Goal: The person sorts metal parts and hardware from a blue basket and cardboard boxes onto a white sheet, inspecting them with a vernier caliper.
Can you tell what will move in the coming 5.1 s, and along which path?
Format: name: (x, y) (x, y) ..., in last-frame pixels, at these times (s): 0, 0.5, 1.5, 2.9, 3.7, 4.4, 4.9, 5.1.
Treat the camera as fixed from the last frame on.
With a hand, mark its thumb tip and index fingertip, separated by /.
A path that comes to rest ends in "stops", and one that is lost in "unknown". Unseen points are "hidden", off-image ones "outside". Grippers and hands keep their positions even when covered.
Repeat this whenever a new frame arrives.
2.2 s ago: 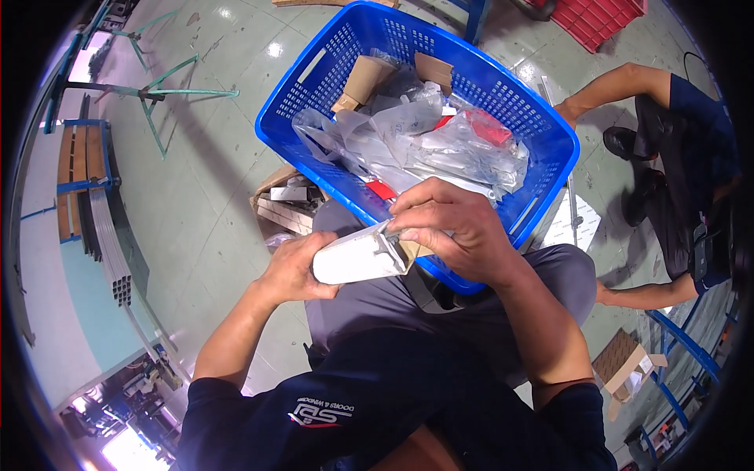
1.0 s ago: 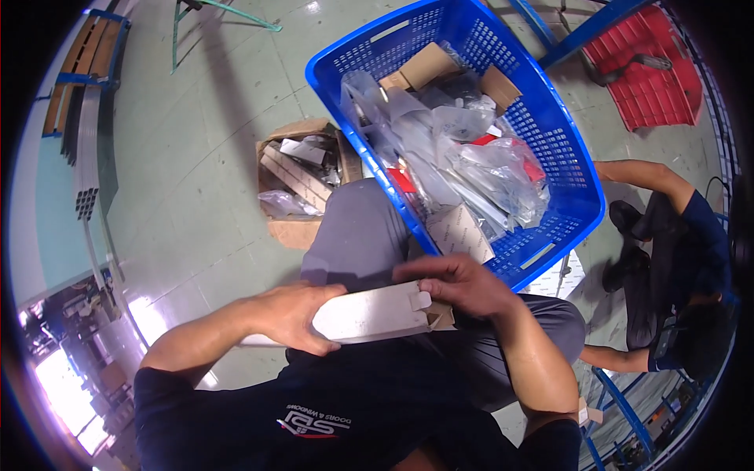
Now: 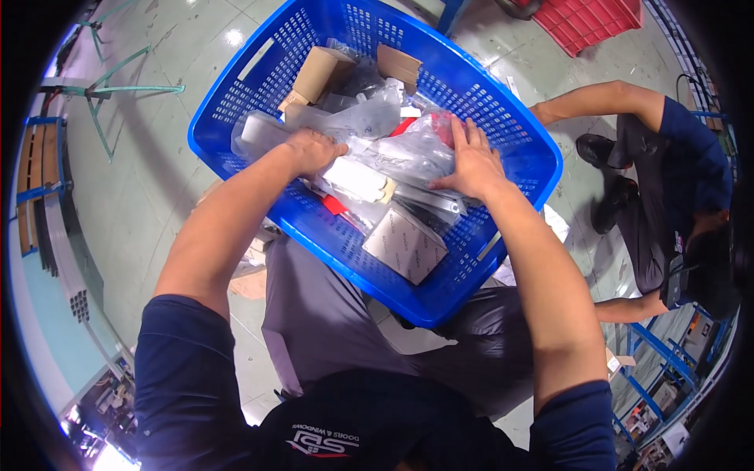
long white cardboard box: (320, 161) (316, 180) hidden hidden hidden hidden hidden hidden
clear bag of red parts: (436, 135) (421, 134) (445, 147) (373, 197) (369, 194) (372, 199) (372, 207) (372, 207)
crumpled translucent plastic bag: (353, 118) (363, 120) (426, 186) (341, 184) (349, 182) (342, 180) (342, 156) (342, 145)
clear bag of black parts: (359, 80) (359, 80) (359, 80) (359, 80) (359, 80) (359, 80) (358, 100) (356, 105)
left hand: (313, 178)/(339, 154) (322, 160)/(328, 132) (276, 168)/(281, 142) (275, 158)/(273, 149) (277, 155)/(276, 149) (297, 137)/(292, 126) (364, 115)/(366, 73) (346, 122)/(357, 96)
right hand: (436, 175)/(457, 122) (447, 145)/(447, 129) (424, 165)/(420, 152) (327, 244)/(329, 228) (332, 240)/(335, 227) (340, 278)/(340, 241) (371, 288)/(356, 253) (373, 290)/(358, 255)

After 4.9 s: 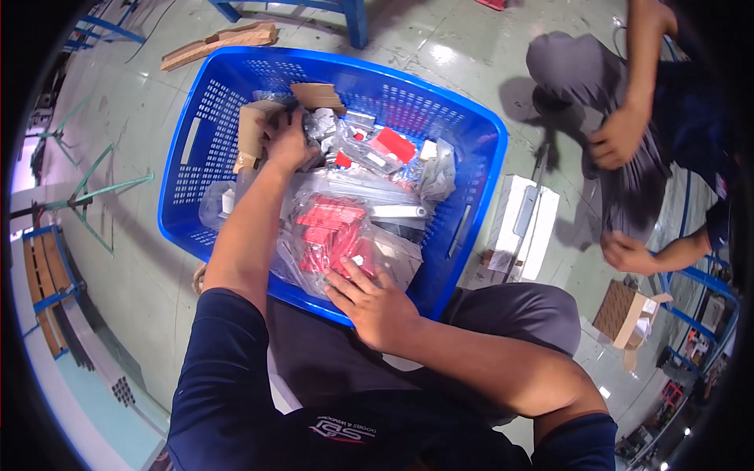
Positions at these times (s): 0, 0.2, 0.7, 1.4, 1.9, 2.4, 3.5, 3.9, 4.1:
crumpled translucent plastic bag: (252, 222) (248, 214) (238, 192) (238, 192) (238, 192) (238, 192) hidden hidden hidden
clear bag of black parts: (300, 139) (299, 145) (363, 172) (352, 162) (352, 162) (352, 162) (352, 162) (340, 171) (348, 172)
small brown cardboard box: (256, 130) (256, 130) (256, 130) (272, 156) (247, 177) (267, 157) stops
small bag of dark screws: (273, 99) (273, 99) (273, 99) (273, 99) (273, 99) (262, 104) (276, 131) stops
clear hardware bag with red label: (388, 150) (388, 150) (388, 150) (388, 150) (388, 150) (388, 150) (405, 152) (385, 143) (385, 143)
bag of long metal hinges: (375, 200) (375, 200) (375, 200) (375, 200) (375, 200) (375, 200) (375, 200) (375, 200) (394, 198)
left hand: (311, 151)/(298, 111) (296, 163)/(296, 136) (355, 169)/(348, 125) (265, 160)/(285, 131) (272, 181)/(276, 166) (295, 124)/(277, 98) (391, 225)/(429, 192) (342, 164)/(348, 157) (357, 179)/(360, 163)
right hand: (354, 316)/(331, 288) (354, 318)/(331, 289) (360, 316)/(338, 289) (368, 326)/(335, 292) (364, 319)/(337, 292) (368, 332)/(334, 292) (350, 313)/(331, 288) stops

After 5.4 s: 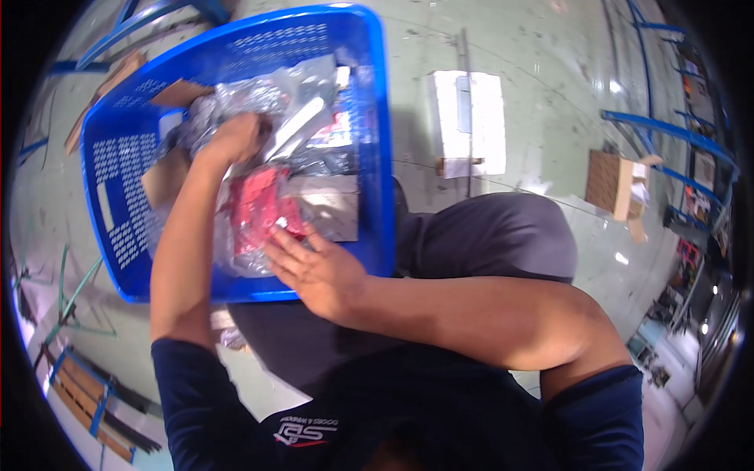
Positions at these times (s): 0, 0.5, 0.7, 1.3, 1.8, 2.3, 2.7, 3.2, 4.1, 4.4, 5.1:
bag of long metal hinges: (295, 127) (298, 149) (298, 149) (298, 149) (298, 149) hidden hidden hidden hidden hidden hidden
metal strip with grey lock case: (465, 108) (465, 108) (465, 108) (465, 108) (475, 113) (552, 174) hidden hidden hidden hidden hidden
thin metal rod: (482, 123) (482, 123) (482, 123) (486, 133) (471, 129) (570, 143) (694, 189) hidden hidden hidden hidden
left hand: (267, 135)/(266, 127) (282, 279)/(284, 254) (272, 276)/(278, 256) (250, 281)/(254, 260) (245, 283)/(254, 260) (257, 289)/(250, 253) unknown
right hand: (300, 285)/(275, 259) (476, 360)/(467, 351) (584, 225)/(572, 238) (459, 181)/(471, 177) (467, 181)/(464, 189) (529, 254)/(527, 254) (637, 452)/(612, 458) unknown

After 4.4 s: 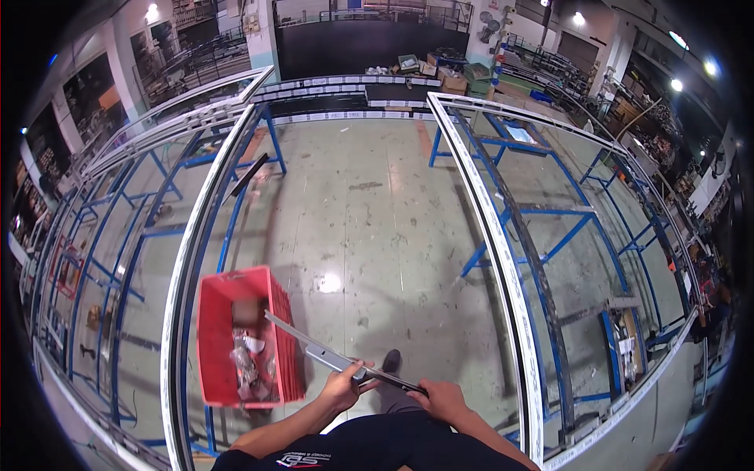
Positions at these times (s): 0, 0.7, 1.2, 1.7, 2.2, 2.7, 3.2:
metal strip with grey lock case: (335, 358) (270, 173) (320, 105) (352, 72) (397, 65) (426, 61) (473, 70)
thin metal rod: hidden hidden hidden (370, 91) (458, 60) (474, 72) (488, 88)
left hand: (359, 363)/(361, 362) (277, 176)/(279, 179) (327, 105)/(328, 108) (358, 69)/(361, 74) (403, 58)/(404, 61) (433, 56)/(433, 60) (477, 68)/(478, 70)
right hand: (408, 396)/(421, 392) (326, 171)/(327, 178) (360, 112)/(360, 118) (385, 78)/(384, 82) (440, 58)/(440, 59) (468, 66)/(466, 67) (488, 78)/(488, 81)

